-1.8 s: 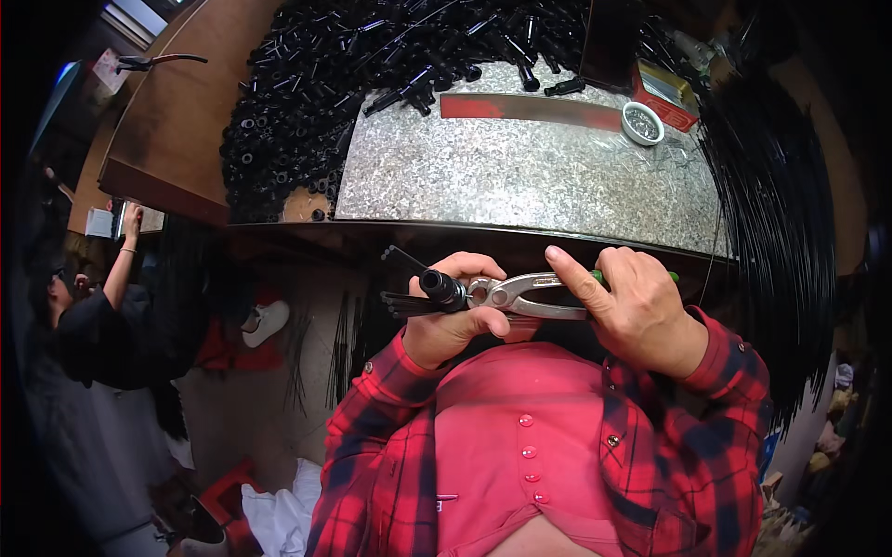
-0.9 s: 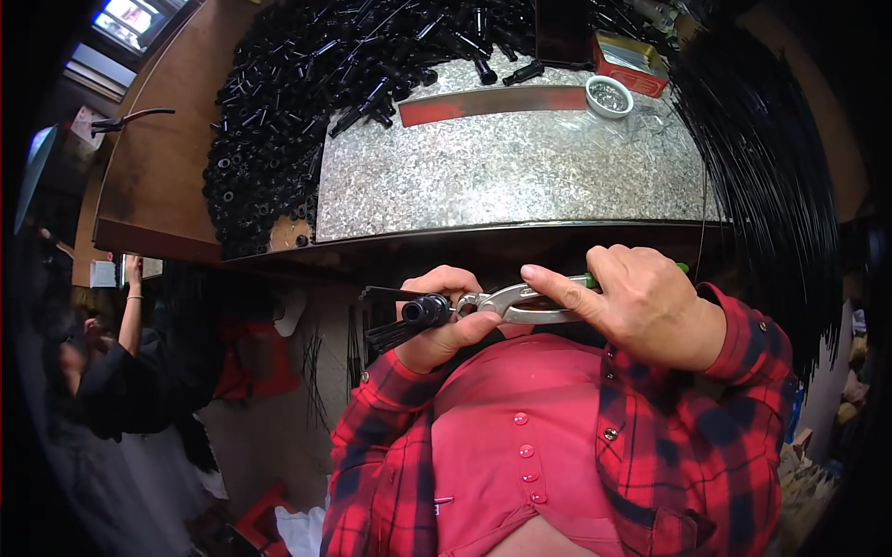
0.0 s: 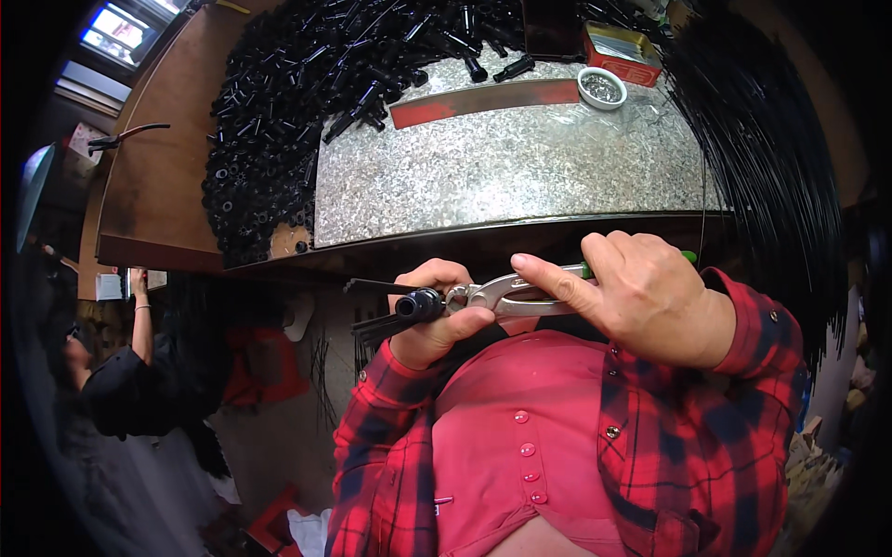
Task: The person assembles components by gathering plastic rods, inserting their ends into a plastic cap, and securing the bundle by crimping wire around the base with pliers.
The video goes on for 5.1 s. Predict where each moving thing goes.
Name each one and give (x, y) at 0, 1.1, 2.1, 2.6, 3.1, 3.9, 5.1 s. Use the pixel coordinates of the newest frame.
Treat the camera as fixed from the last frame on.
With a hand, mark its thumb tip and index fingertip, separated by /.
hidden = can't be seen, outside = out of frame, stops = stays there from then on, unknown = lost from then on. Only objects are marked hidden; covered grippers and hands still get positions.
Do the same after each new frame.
green-handled pliers: (532, 295) (533, 172) (560, 185) stops
bundle of black rods: (393, 315) (369, 298) (466, 261) (491, 242) (468, 310) (465, 256) (453, 252)
left hand: (494, 327)/(467, 285) (295, 326)/(355, 285) (276, 284)/(333, 260) (403, 244)/(341, 162) (455, 252)/(450, 234) (442, 195)/(441, 177) (331, 189)/(315, 154)
right hand: (567, 312)/(525, 257) (542, 211)/(523, 151) (561, 293)/(511, 206) (477, 310)/(502, 300) (502, 290)/(463, 262) (478, 224)/(470, 215) (422, 211)/(430, 214)

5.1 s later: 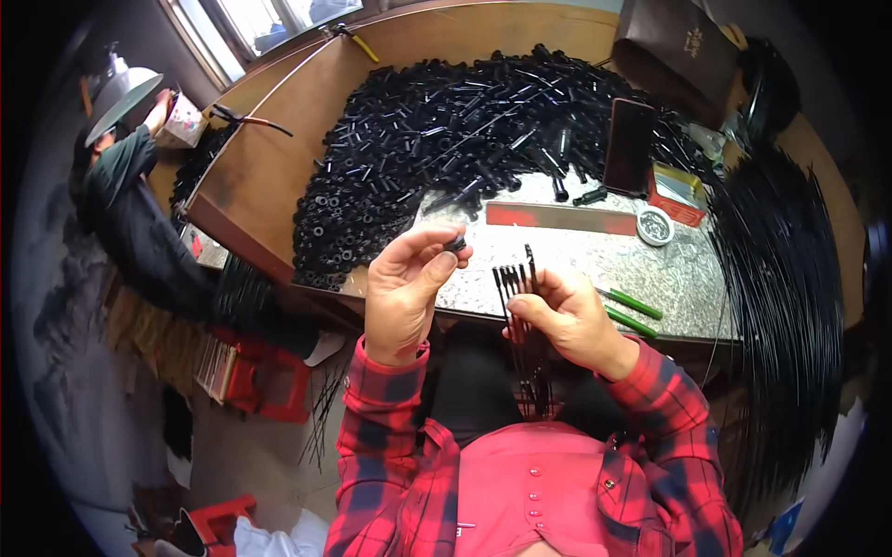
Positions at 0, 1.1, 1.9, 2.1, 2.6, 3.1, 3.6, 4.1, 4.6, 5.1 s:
green-handled pliers: (613, 308) (613, 308) (613, 308) (613, 308) (613, 308) (613, 308) (613, 308) (613, 308) (598, 295) (618, 265)
bundle of black rods: (524, 334) (522, 335) (522, 342) (529, 361) (523, 281) (504, 295) (486, 302) (517, 322) (505, 331) (488, 330)
black plastic cap: (454, 244) (487, 264) (494, 285) (501, 311) (491, 253) (484, 279) (480, 290) (501, 310) (508, 319) (487, 320)
short metal wire: hidden hidden hidden hidden hidden hidden hidden (526, 313) (523, 314) (507, 322)
left hand: (451, 260)/(448, 230) (486, 285)/(482, 250) (481, 295)/(497, 260) (482, 326)/(501, 298) (505, 276)/(493, 236) (483, 300)/(490, 269) (516, 297)/(493, 275) (524, 302)/(494, 256) (533, 324)/(532, 327) (521, 320)/(502, 311)
right hand: (511, 299)/(513, 302) (508, 305)/(501, 308) (510, 311)/(504, 329) (512, 329)/(507, 346) (504, 300)/(528, 295) (499, 317)/(521, 314) (495, 313)/(515, 312) (516, 336)/(530, 321) (613, 311)/(628, 296) (629, 296)/(640, 292)

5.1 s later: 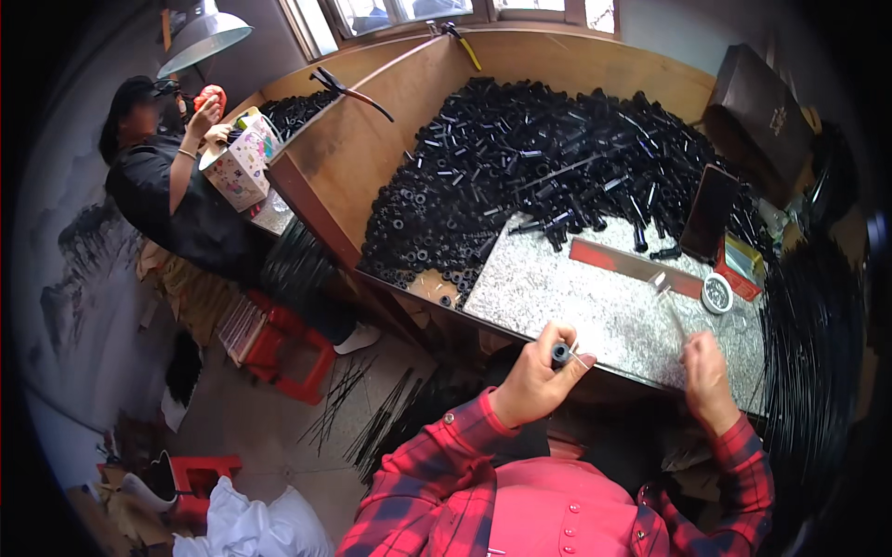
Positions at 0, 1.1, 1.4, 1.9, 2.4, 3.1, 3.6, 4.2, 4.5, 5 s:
green-handled pliers: (679, 323) (648, 354) (655, 372) (624, 431) (610, 423) (609, 421) (597, 425) (664, 364) (705, 268) (694, 268)
bundle of black rods: (557, 362) (567, 377) (578, 378) (571, 411) (552, 405) (559, 413) (551, 405) (550, 396) (540, 412) (561, 420)
black plastic cap: (559, 352) (561, 373) (572, 372) (568, 404) (548, 400) (555, 409) (549, 402) (549, 393) (539, 408) (563, 415)
short metal wire: (577, 358) (577, 376) hidden hidden hidden hidden hidden hidden hidden hidden
left hand: (591, 359)/(575, 346) (609, 397)/(589, 351) (617, 394)/(598, 363) (592, 453)/(598, 403) (577, 450)/(583, 400) (577, 460)/(587, 396) (578, 443)/(578, 387) (582, 434)/(573, 365) (573, 455)/(573, 374) (597, 463)/(596, 380)
right hand: (681, 354)/(692, 352) (679, 351)/(680, 339) (689, 362)/(692, 363) (637, 463)/(647, 445) (637, 447)/(639, 434) (635, 430)/(632, 392) (615, 441)/(615, 421) (680, 367)/(687, 351) (726, 297)/(725, 285) (718, 286)/(718, 282)

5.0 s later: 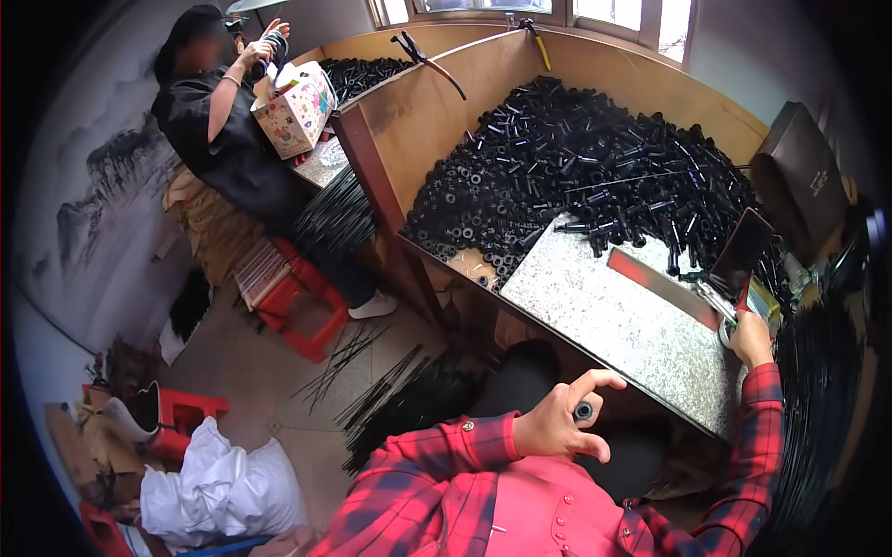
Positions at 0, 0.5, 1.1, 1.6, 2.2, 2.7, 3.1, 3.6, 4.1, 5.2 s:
green-handled pliers: (719, 305) (732, 296) (637, 418) (648, 424) (652, 414) (639, 421) (634, 426) (592, 398) (611, 409) (623, 418)
bundle of black rods: (581, 415) (585, 408) (584, 397) (583, 397) (583, 399) (583, 402) (583, 403) (563, 387) (542, 369) (565, 391)
black plastic cap: (584, 411) (588, 405) (586, 391) (585, 393) (584, 395) (584, 397) (584, 399) (562, 382) (537, 363) (562, 387)
left hand: (606, 464)/(620, 383) (612, 454)/(622, 377) (613, 426)/(619, 361) (610, 443)/(616, 358) (610, 442)/(615, 358) (612, 442)/(617, 362) (613, 438)/(618, 364) (593, 434)/(597, 353) (571, 406)/(569, 333) (602, 426)/(591, 366)
right hand: (738, 327)/(739, 324) (740, 323)/(744, 318) (594, 409)/(609, 393) (593, 399)/(605, 392) (596, 401)/(603, 398) (585, 417)/(602, 400) (593, 410)/(603, 401) (570, 411)/(591, 386) (625, 436)/(626, 387) (634, 444)/(633, 397)

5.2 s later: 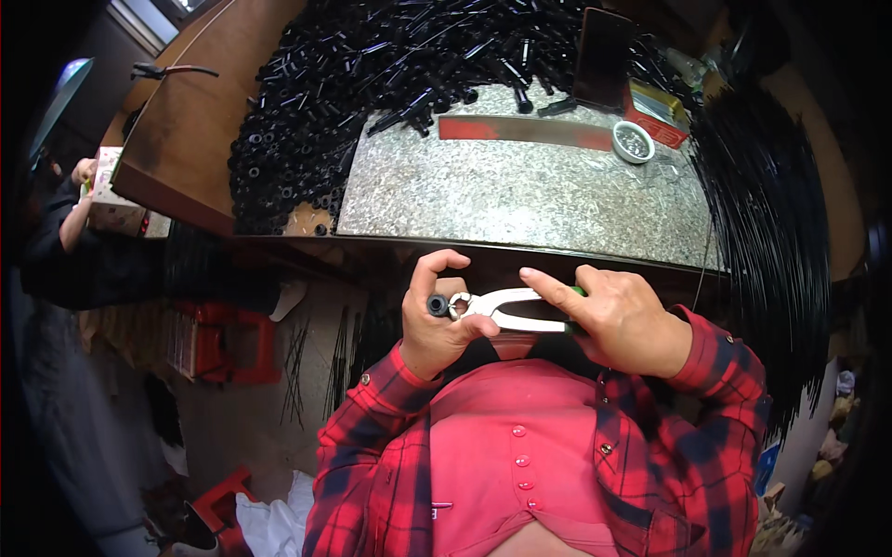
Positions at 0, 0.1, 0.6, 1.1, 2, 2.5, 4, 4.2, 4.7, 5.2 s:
green-handled pliers: (524, 309) (526, 305) (529, 309) (523, 305) (591, 192) (604, 202) stops
bundle of black rods: (442, 308) (444, 304) (440, 307) (435, 296) (167, 344) (264, 373) hidden hidden hidden hidden
black plastic cap: (436, 305) (438, 300) (435, 303) (428, 292) (66, 386) (209, 309) hidden hidden hidden hidden
left hand: (505, 326)/(462, 262) (505, 323)/(460, 256) (490, 312)/(462, 260) (483, 292)/(450, 246) (78, 436)/(63, 362) (195, 316)/(218, 294) (309, 339)/(297, 333) (310, 339)/(299, 330) (380, 301)/(379, 276) (453, 315)/(458, 284)
right hand: (566, 323)/(530, 274) (562, 329)/(532, 271) (568, 331)/(534, 274) (556, 344)/(532, 273) (600, 227)/(599, 177) outside (472, 522)/(408, 487) (542, 540)/(501, 512) (611, 370)/(615, 354) (697, 240)/(715, 247)

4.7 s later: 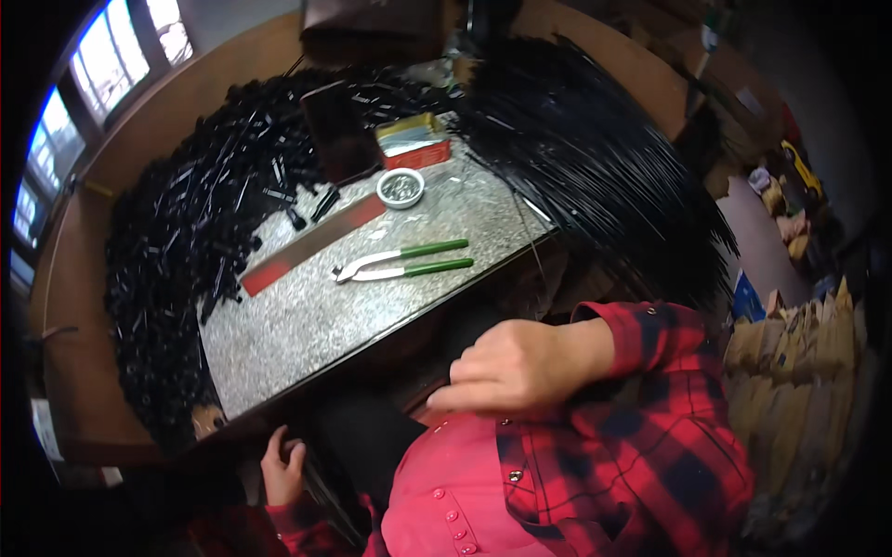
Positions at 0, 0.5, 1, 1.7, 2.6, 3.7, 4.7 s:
bundle of black rods: hidden hidden hidden (566, 143) (543, 13) (244, 310) (279, 305)
left hand: (300, 448)/(287, 428) (355, 427)/(343, 401) (366, 425)/(354, 397) (368, 426)/(355, 398) (370, 422)/(356, 389) (317, 308)/(239, 266) (275, 274)/(274, 249)
right hand: (473, 412)/(463, 399) (518, 222)/(541, 214) (546, 253)/(558, 225) (583, 143)/(587, 141) (551, 33)/(565, 43) (280, 349)/(261, 317) (386, 377)/(398, 382)

